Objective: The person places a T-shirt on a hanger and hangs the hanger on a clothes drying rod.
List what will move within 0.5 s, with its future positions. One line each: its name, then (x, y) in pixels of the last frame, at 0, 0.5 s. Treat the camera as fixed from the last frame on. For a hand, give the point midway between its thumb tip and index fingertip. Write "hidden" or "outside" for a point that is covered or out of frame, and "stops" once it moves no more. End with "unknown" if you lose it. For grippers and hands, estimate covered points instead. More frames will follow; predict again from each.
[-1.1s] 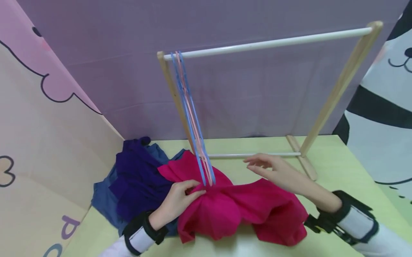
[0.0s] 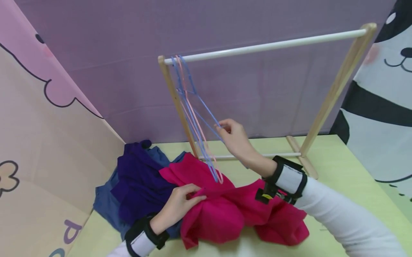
blue wire hanger: (205, 116) (219, 100)
right hand: (217, 127) (244, 114)

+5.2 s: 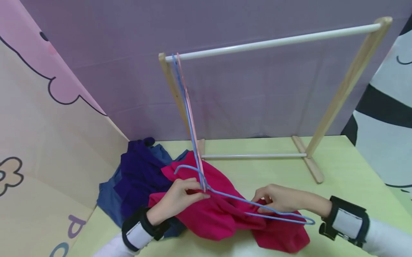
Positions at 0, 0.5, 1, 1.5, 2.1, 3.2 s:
blue wire hanger: (211, 193) (206, 189) (207, 190) (218, 193) (234, 194) (252, 191)
left hand: (210, 195) (203, 191) (204, 192) (215, 195) (232, 196) (226, 192)
right hand: (255, 209) (284, 215) (299, 209) (284, 192) (253, 189) (294, 207)

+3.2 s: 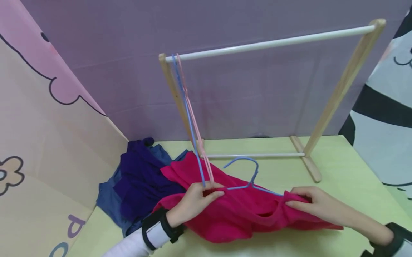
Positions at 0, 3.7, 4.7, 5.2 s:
magenta T-shirt: (235, 213) (326, 144) (322, 140) (322, 140)
blue wire hanger: (251, 189) (346, 84) stops
dark purple T-shirt: (143, 178) (143, 178) (143, 178) (159, 176)
left hand: (225, 191) (184, 197) (156, 203) (155, 207)
right hand: (292, 205) (390, 106) (320, 161) (318, 176)

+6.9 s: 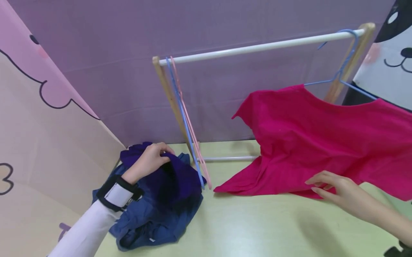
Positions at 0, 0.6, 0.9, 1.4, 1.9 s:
dark purple T-shirt: (166, 175) (190, 174) (196, 186) (195, 194) (196, 188)
left hand: (173, 156) (204, 149) (220, 161) (220, 177) (213, 193)
right hand: (310, 188) (273, 190) (237, 198) (231, 205) (241, 199)

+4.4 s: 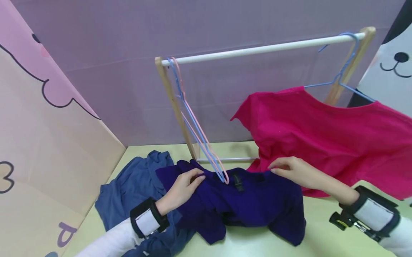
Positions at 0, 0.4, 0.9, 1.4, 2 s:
pink wire hanger: (196, 128) (196, 128) (193, 129) (200, 115) (216, 105)
left hand: (206, 176) (208, 179) (205, 183) stops
right hand: (270, 170) (230, 148) (198, 145) (214, 127) (245, 118)

